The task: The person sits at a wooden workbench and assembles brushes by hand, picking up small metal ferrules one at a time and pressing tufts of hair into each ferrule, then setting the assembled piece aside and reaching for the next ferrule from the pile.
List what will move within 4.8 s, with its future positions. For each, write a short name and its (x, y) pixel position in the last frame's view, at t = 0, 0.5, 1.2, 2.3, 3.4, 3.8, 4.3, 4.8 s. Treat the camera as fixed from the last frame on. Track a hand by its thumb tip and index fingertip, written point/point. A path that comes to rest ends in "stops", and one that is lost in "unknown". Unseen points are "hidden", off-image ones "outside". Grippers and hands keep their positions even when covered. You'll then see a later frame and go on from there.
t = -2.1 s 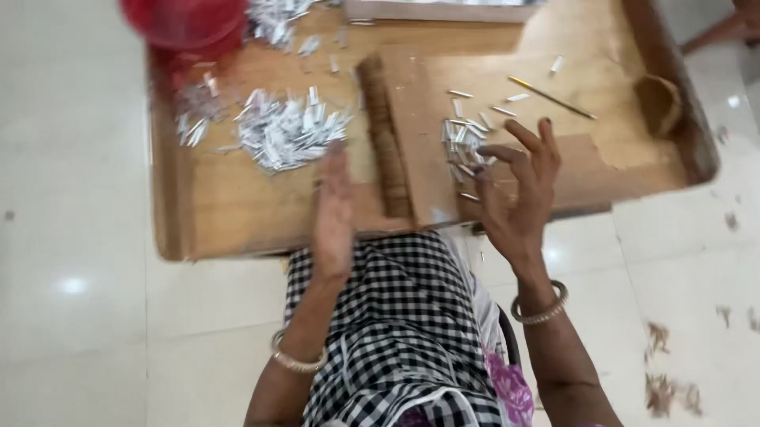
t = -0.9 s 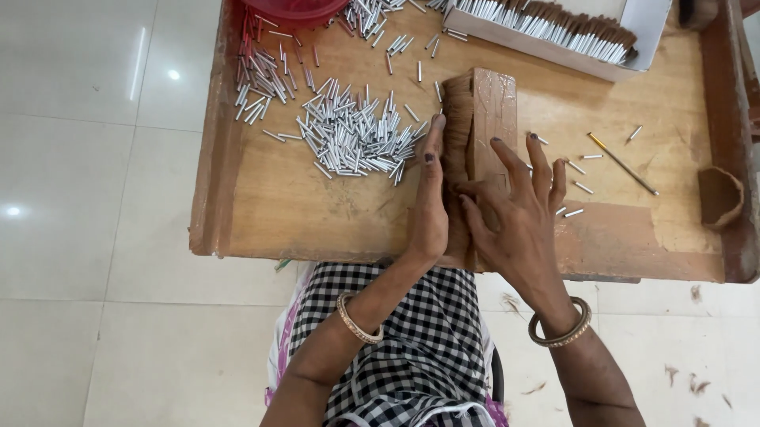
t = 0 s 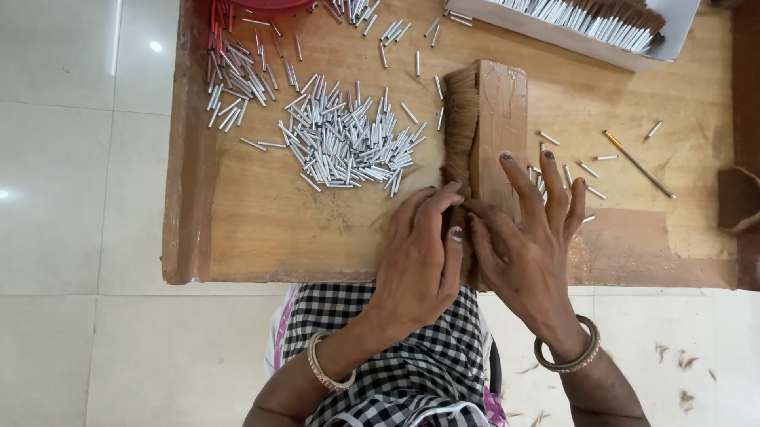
left hand: (453, 234)/(452, 192) (449, 239)/(454, 207) (447, 238)/(452, 207) (425, 171)/(447, 126) (422, 226)/(443, 171) (437, 255)/(444, 203) (445, 248)/(445, 237) (468, 281)/(463, 262)
right hand: (477, 224)/(473, 208) (476, 184)/(474, 174) (475, 194)/(462, 178) (506, 183)/(496, 166) (459, 262)/(469, 243) (460, 245)/(464, 238) (461, 245)/(465, 240) (485, 278)/(493, 272)

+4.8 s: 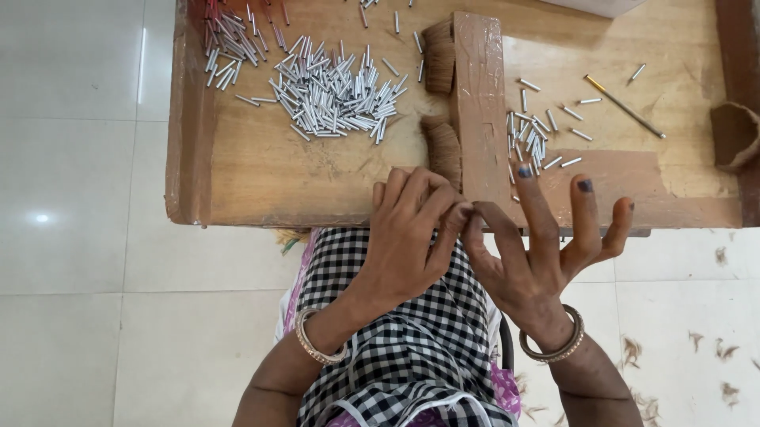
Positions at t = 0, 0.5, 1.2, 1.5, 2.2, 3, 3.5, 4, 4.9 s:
small silver ferrule: hidden hidden (382, 142) (446, 202) (445, 212) (436, 207) (433, 215) (442, 231) (455, 245)
tuft of brown hair: (468, 209) (465, 216) (477, 205) (463, 208) (458, 213) (449, 211) (448, 215) hidden hidden
left hand: (464, 214)/(459, 200) (445, 217)/(457, 213) (376, 146)/(370, 137) (435, 197)/(433, 190) (430, 203)/(427, 197) (415, 205)/(415, 197) (416, 213)/(420, 206) (418, 224)/(429, 219) (433, 239)/(441, 231)
right hand: (482, 217)/(489, 209) (498, 203)/(486, 208) (499, 198)/(487, 203) (486, 214)/(481, 208) (481, 206)/(468, 204) (453, 207)/(453, 181) (458, 211)/(456, 197) (468, 228)/(458, 220) (481, 234)/(470, 243)

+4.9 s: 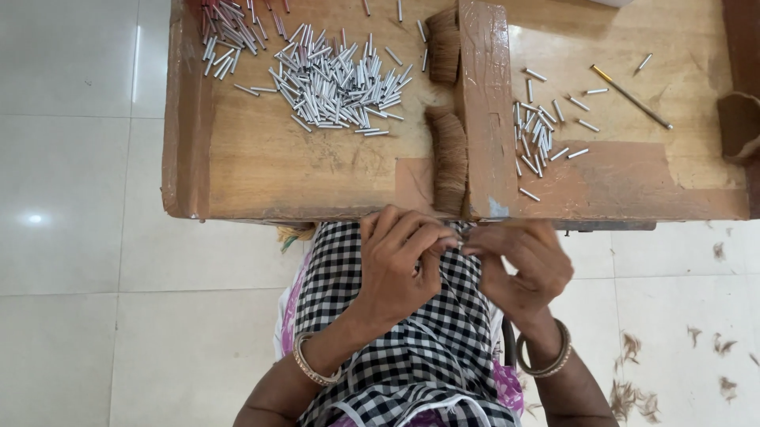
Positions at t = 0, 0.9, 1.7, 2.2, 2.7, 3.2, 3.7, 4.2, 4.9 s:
small silver ferrule: hidden hidden hidden (381, 142) (463, 222) (453, 218) (436, 212) (427, 212) (441, 230)
tuft of brown hair: hidden (463, 203) (460, 227) (468, 218) (474, 222) (465, 221) (446, 215) hidden hidden
left hand: (437, 238)/(445, 230) (448, 202)/(447, 185) (448, 231)/(450, 227) (379, 150)/(376, 141) (445, 215)/(447, 207) (430, 213)/(433, 203) (415, 206)/(415, 199) (417, 218)/(423, 206) (413, 231)/(427, 225)
right hand: (485, 232)/(474, 242) (475, 211)/(476, 206) (483, 209)/(473, 215) (493, 210)/(482, 210) (480, 217)/(486, 215) (486, 210)/(476, 211) (464, 216)/(447, 201) (448, 209)/(442, 207) (456, 226)/(452, 221)

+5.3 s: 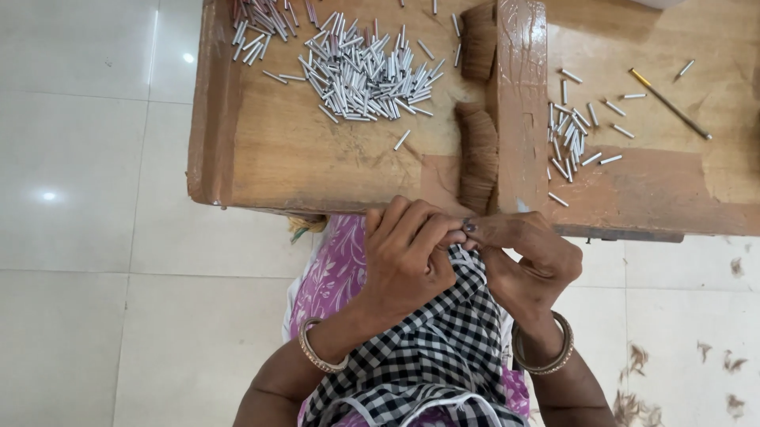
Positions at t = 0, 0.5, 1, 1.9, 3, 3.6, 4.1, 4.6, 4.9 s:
small silver ferrule: (401, 140) (401, 140) (401, 140) (401, 140) (460, 196) (474, 221) (465, 215) (462, 223) (474, 226)
tuft of brown hair: hidden hidden hidden (497, 219) (477, 209) (487, 222) (477, 218) hidden hidden
left hand: (440, 232)/(452, 229) (447, 245)/(456, 247) (472, 247)/(457, 189) (485, 222)/(482, 212) (436, 189)/(436, 182) (459, 214)/(457, 208) (446, 208)/(444, 202) (447, 213)/(448, 211) (453, 214)/(456, 214)
right hand: (484, 232)/(481, 227) (487, 244)/(484, 243) (488, 214)/(492, 206) (505, 212)/(512, 214) (503, 216)/(499, 218) (511, 214)/(501, 216) (487, 221)/(478, 204) (494, 215)/(482, 212) (503, 220)/(497, 214)

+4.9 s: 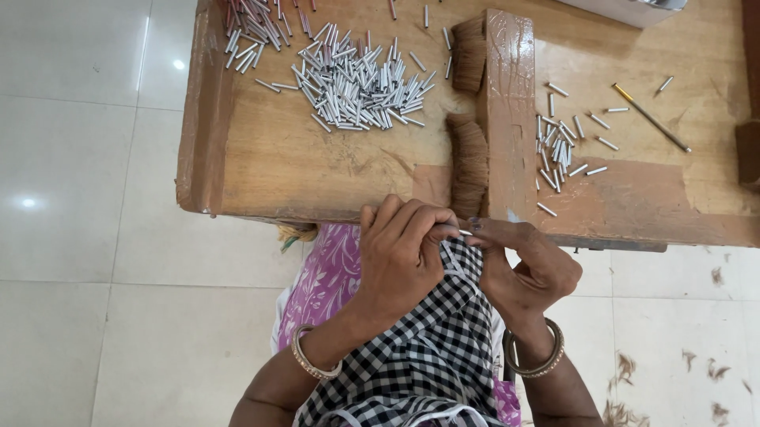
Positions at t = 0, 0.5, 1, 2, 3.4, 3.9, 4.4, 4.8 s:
small silver ferrule: hidden hidden hidden hidden (367, 153) (463, 236) (452, 227) (444, 225)
tuft of brown hair: hidden hidden hidden (481, 226) (454, 227) (472, 236) (464, 231) (455, 227)
left hand: (444, 220)/(447, 221) (435, 227)/(445, 229) (458, 252)/(445, 199) (475, 227)/(477, 202) (351, 151)/(348, 140) (439, 232)/(447, 225) (440, 219)/(435, 213) (431, 217)/(427, 214)
right hand: (493, 225)/(488, 220) (487, 229)/(483, 233) (508, 218)/(522, 211) (492, 237)/(500, 228) (477, 225)/(468, 221) (492, 229)/(484, 229) (475, 224)/(469, 213) (465, 228)/(453, 206)

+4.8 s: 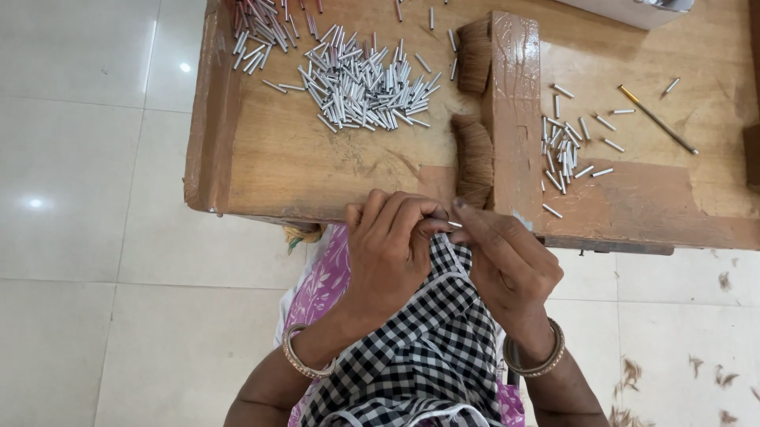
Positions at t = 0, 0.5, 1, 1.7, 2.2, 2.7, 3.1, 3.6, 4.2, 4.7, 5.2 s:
small silver ferrule: (454, 224) (453, 224) (466, 240) (470, 251) (495, 222) (520, 192) (540, 169) stops
small silver ferrule: hidden hidden hidden hidden hidden hidden hidden hidden (329, 134) (456, 229) (458, 228)
tuft of brown hair: hidden hidden hidden hidden hidden (476, 213) (488, 227) (477, 233) (455, 226) (466, 229) (470, 230)
left hand: (441, 216)/(436, 213) (436, 222)/(439, 216) (439, 233)/(452, 233) (450, 245)/(458, 249) (455, 243)/(447, 192) (467, 216)/(467, 200) (482, 228)/(482, 214) (462, 236)/(470, 233) (326, 136)/(327, 120) (438, 229)/(441, 216) (445, 220)/(440, 213)
right hand: (474, 228)/(463, 205) (467, 227)/(486, 211) (485, 231)/(480, 230) (496, 248)/(485, 249) (480, 218)/(483, 212) (484, 218)/(489, 215) (497, 236)/(505, 230) (509, 224)/(499, 228) (482, 223)/(468, 224) (471, 228)/(475, 227) (490, 223)/(482, 220)

